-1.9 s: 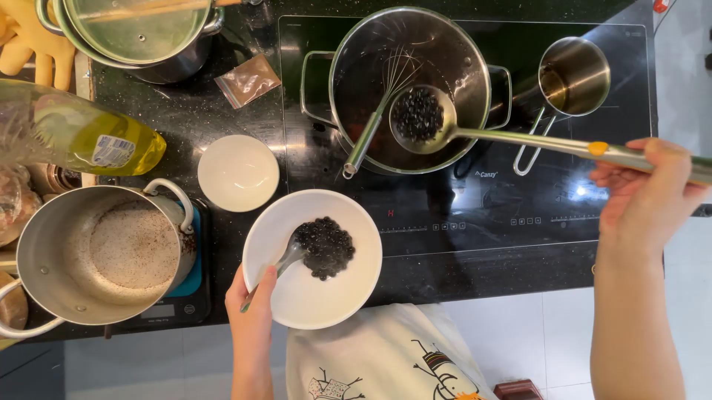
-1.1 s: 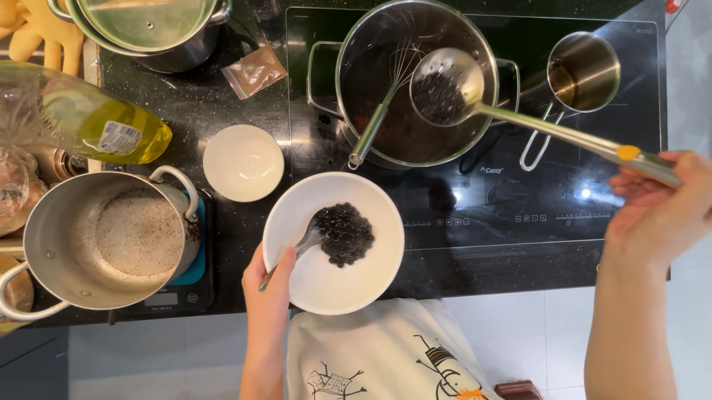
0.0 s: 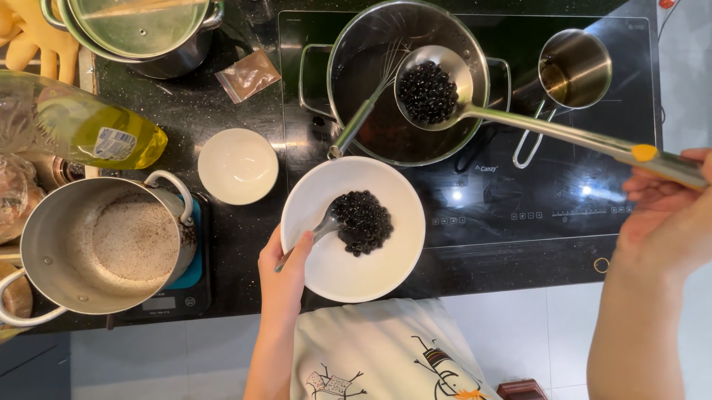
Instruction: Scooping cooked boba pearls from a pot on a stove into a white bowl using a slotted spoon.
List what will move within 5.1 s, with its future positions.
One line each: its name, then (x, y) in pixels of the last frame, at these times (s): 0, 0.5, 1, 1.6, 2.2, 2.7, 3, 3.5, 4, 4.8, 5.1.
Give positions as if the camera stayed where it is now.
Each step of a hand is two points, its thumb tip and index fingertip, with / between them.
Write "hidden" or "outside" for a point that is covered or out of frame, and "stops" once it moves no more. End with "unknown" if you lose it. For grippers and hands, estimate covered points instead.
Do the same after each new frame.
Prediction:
large white bowl: (354, 229) (359, 224) (356, 220) (351, 221) (333, 239) (322, 240) (323, 242) (319, 240) (320, 235) (330, 229) (337, 225)
slotted spoon with yellow handle: (562, 132) (548, 141) (527, 209) (516, 211) (506, 144) (426, 156) (438, 131) (464, 151) (503, 140) (542, 144) (550, 139)
short metal spoon: (313, 237) (319, 231) (317, 225) (311, 228) (298, 245) (286, 247) (286, 251) (283, 247) (285, 243) (295, 236) (302, 231)
left hand: (308, 235)/(304, 216) (314, 229)/(310, 211) (312, 224)/(309, 207) (306, 227)/(302, 210) (293, 247)/(287, 231) (281, 250)/(278, 234) (281, 251)/(277, 234) (277, 250)/(277, 235) (278, 244)/(277, 230) (288, 237)/(286, 219) (295, 232)/(293, 216)
right hand: (703, 180)/(677, 175) (666, 161)/(639, 167) (708, 270)/(668, 267) (686, 269)/(639, 277) (558, 154)/(557, 152) (440, 206)/(440, 189) (456, 163)/(457, 153) (518, 158)/(511, 156) (584, 150)/(575, 145) (625, 159)/(614, 155) (647, 152)/(626, 157)

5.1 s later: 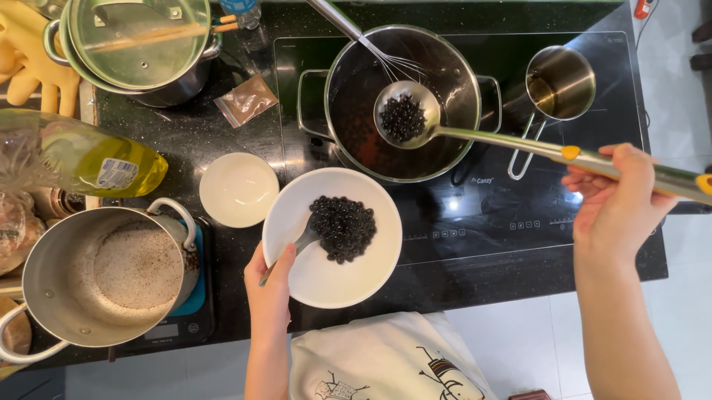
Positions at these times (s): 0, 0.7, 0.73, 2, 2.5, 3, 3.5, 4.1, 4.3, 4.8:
large white bowl: (333, 238) (331, 236) (330, 236) (278, 285) (263, 294) (256, 291) (256, 289) (263, 291) (272, 291) (285, 282)
slotted spoon with yellow handle: (534, 147) (536, 137) (536, 137) (521, 134) (441, 156) (406, 168) (444, 175) (483, 140) (502, 114) (460, 133)
short metal spoon: (298, 246) (293, 244) (292, 243) (251, 299) (239, 308) (235, 306) (233, 304) (232, 304) (238, 300) (245, 290)
left hand: (291, 247)/(289, 231) (288, 245)/(285, 227) (287, 245)/(284, 227) (241, 307)/(236, 292) (228, 316)/(225, 300) (224, 315)/(220, 299) (222, 312)/(218, 296) (239, 325)/(237, 302) (241, 323)/(241, 301) (247, 317)/(251, 290)
right hand: (625, 157)/(607, 162) (686, 193)/(654, 186) (686, 199)/(653, 193) (629, 167)/(611, 165) (469, 183)/(472, 173) (438, 216)/(423, 205) (482, 222)/(473, 215) (515, 181)/(505, 152) (546, 105)/(541, 100) (505, 111)/(498, 116)

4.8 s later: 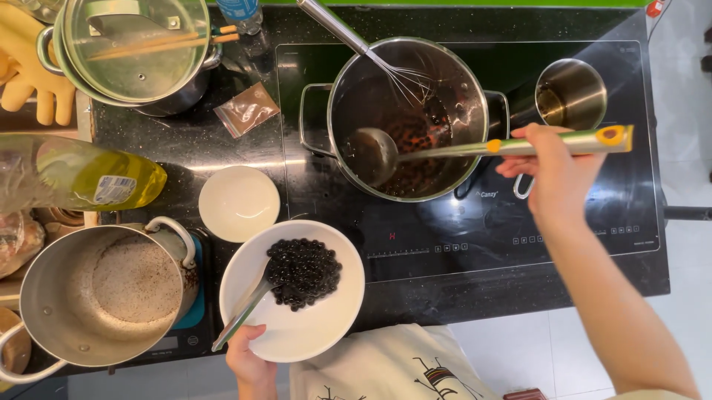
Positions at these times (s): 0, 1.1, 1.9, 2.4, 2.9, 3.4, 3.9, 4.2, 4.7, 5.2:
large white bowl: (291, 291) (324, 282) (324, 267) (323, 261) (322, 258) (324, 246) (332, 239) (331, 239) (325, 244) (322, 251)
slotted spoon with yellow handle: (478, 149) (529, 154) (548, 147) (546, 160) (545, 167) (550, 153) (498, 278) (507, 285) (520, 172) (427, 177)
short metal spoon: (251, 300) (277, 281) (275, 268) (275, 264) (272, 261) (274, 252) (276, 245) (274, 244) (272, 251) (270, 254)
left hand: (254, 328)/(257, 300) (276, 304)/(282, 276) (270, 281)/(278, 262) (268, 276)/(277, 256) (265, 273)/(273, 251) (269, 263)/(274, 245) (271, 253)/(273, 247) (267, 254)/(270, 251) (264, 260)/(268, 246) (260, 266)/(272, 246)
right hand: (529, 129)/(520, 133) (615, 164)/(598, 160) (654, 164)/(631, 163) (661, 173)/(643, 169) (639, 186)/(623, 181) (678, 197)/(654, 195) (696, 362)/(679, 343) (674, 333)/(655, 311) (591, 208)/(584, 214) (445, 228)/(433, 213)

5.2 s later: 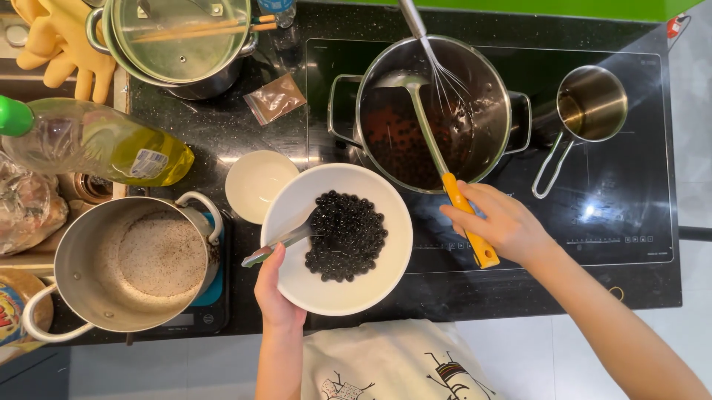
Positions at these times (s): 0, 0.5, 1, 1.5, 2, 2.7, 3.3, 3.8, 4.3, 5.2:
large white bowl: (336, 239) (329, 241) (322, 246) (320, 249) (319, 249) (322, 247) (330, 242) (334, 232) (341, 229) (331, 239)
slotted spoon with yellow handle: (443, 171) (484, 221) (485, 164) (533, 151) (500, 148) (540, 155) (564, 149) (569, 150) (532, 170) (454, 211)
short metal spoon: (286, 239) (281, 240) (273, 248) (270, 251) (270, 251) (274, 249) (282, 241) (286, 233) (288, 229) (279, 240)
left hand: (276, 249)/(288, 231) (271, 250)/(280, 232) (263, 258)/(271, 241) (262, 261)/(269, 249) (260, 261)/(271, 242) (264, 258)/(270, 246) (272, 250)/(281, 231) (275, 242)/(285, 221) (279, 238)/(284, 228) (269, 248)/(278, 230)
right hand: (458, 221)/(447, 205) (535, 291)/(519, 268) (507, 222)/(507, 202) (595, 151)/(582, 156) (566, 146)/(551, 152) (616, 168)/(607, 166) (695, 179)/(672, 183) outside/(706, 188) unknown

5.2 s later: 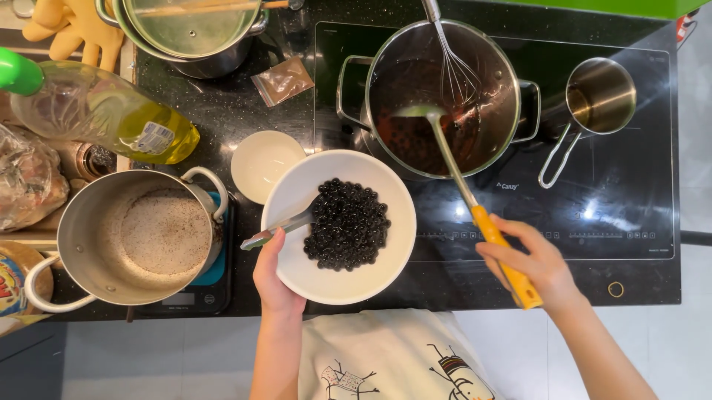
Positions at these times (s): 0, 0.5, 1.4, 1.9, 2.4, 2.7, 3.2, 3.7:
large white bowl: (339, 227) (342, 242) (331, 265) (337, 260) (331, 251) stops
slotted spoon with yellow handle: (469, 200) (457, 166) stops
short metal spoon: (287, 226) (289, 235) (318, 237) (392, 230) (399, 226) (399, 224) (395, 233) (394, 233)
left hand: (277, 233)/(286, 216) (280, 243)/(294, 223) (276, 284)/(285, 234) (278, 283)/(289, 229) (276, 275)/(284, 230) (276, 275)/(286, 230) (276, 271)/(285, 228) (277, 268)/(287, 228)
right hand: (488, 255)/(483, 243) (534, 232)/(512, 201) (337, 234)/(333, 225) (418, 247)/(419, 234) (431, 203)/(419, 211) (438, 201)/(424, 210) (423, 209)/(414, 216) (426, 197)/(414, 212)

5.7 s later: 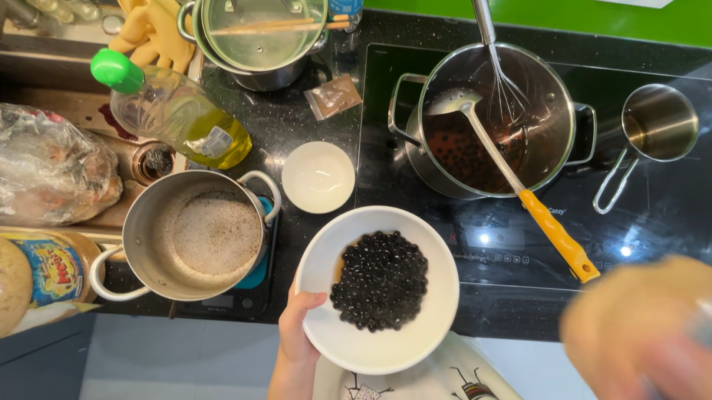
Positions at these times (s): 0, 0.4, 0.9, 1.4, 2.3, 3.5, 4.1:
large white bowl: (377, 289) (343, 278) (313, 279) (310, 259) (307, 213) (323, 214) (323, 214)
slotted spoon with yellow handle: (517, 187) (517, 187) (517, 187) (517, 187) (517, 187) (503, 189) (524, 207)
short metal spoon: hidden (385, 256) (327, 259) (316, 235) (313, 194) (337, 203) (337, 203)
metal whisk: (492, 47) (492, 47) (492, 47) (492, 47) (492, 47) (492, 47) (463, 119)
left hand: (317, 299)/(330, 256) (300, 300)/(302, 269) (274, 300)/(288, 276) (273, 289)/(282, 267) (276, 247)/(280, 231) (437, 62)/(401, 30) (433, 58)/(432, 96)

